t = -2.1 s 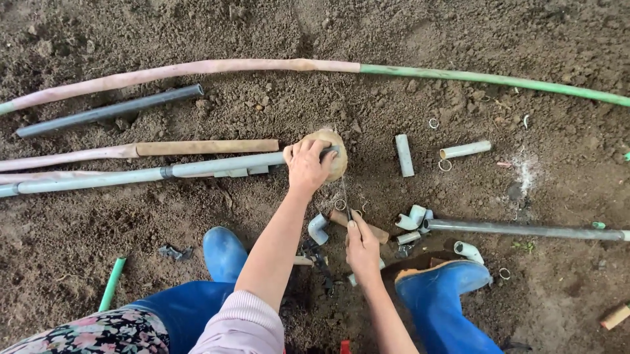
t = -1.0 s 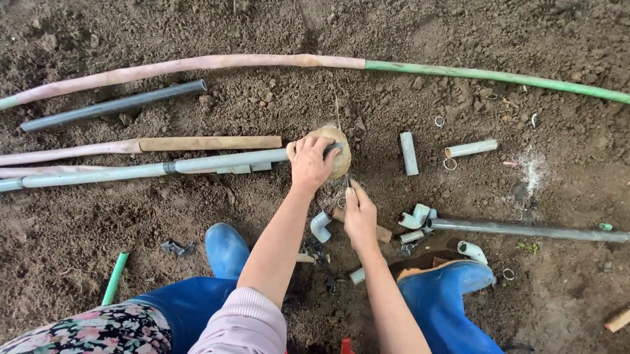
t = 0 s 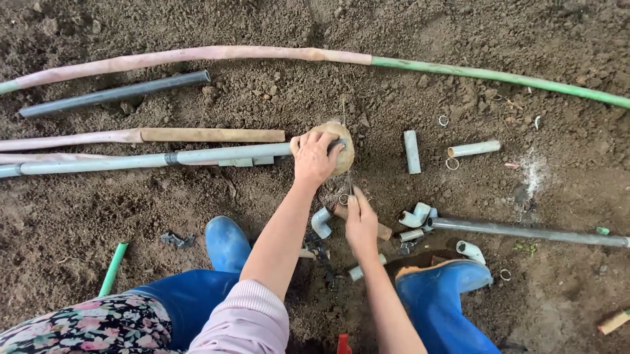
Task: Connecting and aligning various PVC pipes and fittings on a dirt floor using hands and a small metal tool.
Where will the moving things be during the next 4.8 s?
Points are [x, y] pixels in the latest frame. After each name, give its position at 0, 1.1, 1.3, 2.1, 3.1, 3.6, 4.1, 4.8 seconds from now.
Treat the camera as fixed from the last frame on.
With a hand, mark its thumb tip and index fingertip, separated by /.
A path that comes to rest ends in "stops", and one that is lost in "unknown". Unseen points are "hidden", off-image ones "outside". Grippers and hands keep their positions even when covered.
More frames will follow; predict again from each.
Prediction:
thin metal hacksaw blade: [348, 152] [348, 167] [346, 132] [346, 134] [348, 150] [347, 132] [350, 172] [348, 174]
right hand: [351, 196]/[355, 187] [354, 211]/[356, 201] [349, 181]/[352, 171] [349, 183]/[351, 173] [353, 194]/[354, 183] [347, 180]/[350, 170] [357, 215]/[358, 202] [353, 217]/[354, 205]

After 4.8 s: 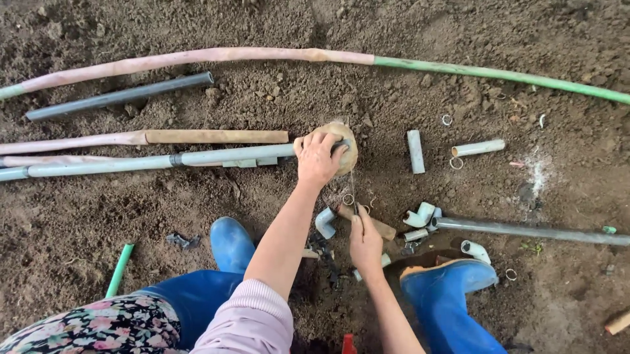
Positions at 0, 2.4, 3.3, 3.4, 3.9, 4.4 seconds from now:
thin metal hacksaw blade: [352, 174] hidden [354, 170] [353, 170] [352, 134] [354, 169]
left hand: [344, 147]/[339, 138] [284, 89]/[283, 67] [343, 145]/[336, 136] stops
right hand: [357, 217]/[358, 205] [521, 225]/[522, 204] [361, 217]/[363, 204] [363, 216]/[363, 204] [357, 175]/[358, 166] [359, 216]/[360, 203]

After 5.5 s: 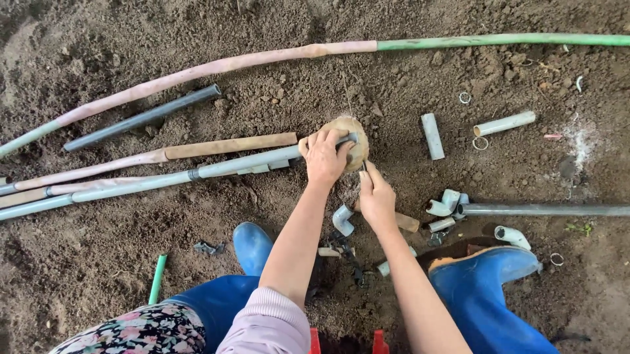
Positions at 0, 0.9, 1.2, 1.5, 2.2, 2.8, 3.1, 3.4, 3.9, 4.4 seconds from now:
thin metal hacksaw blade: [355, 128] [354, 126] [362, 162] [355, 125] [356, 133] [358, 144] [355, 128] [360, 165] [354, 133] [360, 161]
right hand: [360, 172]/[363, 162] [362, 172]/[364, 161] [368, 206]/[371, 192] [362, 165]/[366, 155] [361, 175]/[365, 163] [364, 190]/[368, 177] [358, 173]/[364, 161] [366, 211]/[370, 194] [359, 176]/[364, 163] [366, 207]/[371, 191]

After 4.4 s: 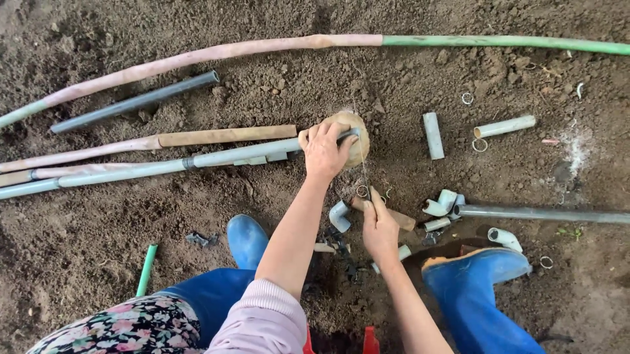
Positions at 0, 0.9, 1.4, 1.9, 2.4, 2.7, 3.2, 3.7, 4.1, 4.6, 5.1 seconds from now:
thin metal hacksaw blade: [362, 157] [362, 157] [359, 137] [357, 119] [362, 161] [356, 117] [362, 161] [359, 132] [361, 148] [357, 121] [361, 153]
right hand: [366, 204]/[371, 188] [366, 204]/[372, 188] [364, 183]/[369, 170] [359, 165]/[364, 153] [368, 208]/[373, 192] [362, 161]/[368, 151] [366, 207]/[371, 192] [362, 178]/[366, 164] [363, 193]/[371, 179] [363, 169]/[364, 161] [370, 201]/[371, 187]

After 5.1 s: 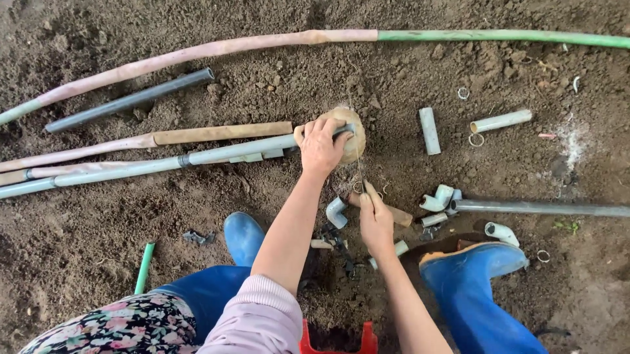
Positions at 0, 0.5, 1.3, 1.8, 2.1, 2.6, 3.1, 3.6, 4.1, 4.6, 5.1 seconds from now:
thin metal hacksaw blade: [356, 148] [355, 153] [358, 156] [352, 115] [357, 157] [351, 112] [355, 134] [357, 154] [353, 113] [355, 148] [355, 136]
right hand: [366, 196]/[368, 182] [362, 196]/[365, 184] [368, 199]/[369, 188] [359, 157]/[361, 151] [366, 202]/[368, 190] [358, 154]/[361, 147] [360, 179]/[363, 169] [364, 200]/[366, 186] [359, 154]/[363, 147] [361, 192]/[364, 180] [359, 180]/[363, 171]

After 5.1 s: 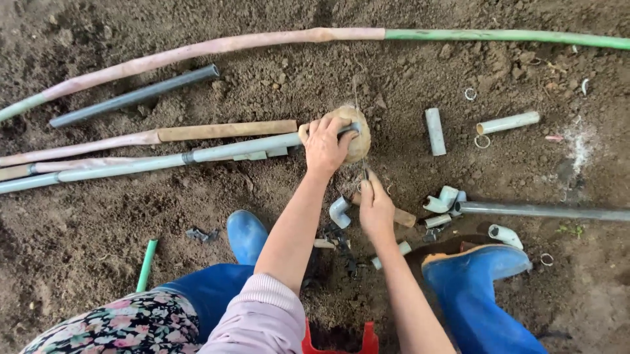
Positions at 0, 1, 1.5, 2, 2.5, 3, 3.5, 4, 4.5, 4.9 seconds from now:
thin metal hacksaw blade: [360, 136] [360, 148] [357, 111] [362, 157] [356, 113] [361, 157] [360, 134] [361, 150] [363, 156] [357, 116]
right hand: [364, 180]/[368, 170] [365, 194]/[368, 181] [360, 154]/[364, 147] [367, 203]/[372, 190] [359, 157]/[365, 149] [366, 203]/[370, 189] [361, 178]/[365, 168] [364, 196]/[369, 183] [370, 201]/[375, 188] [360, 159]/[365, 151]

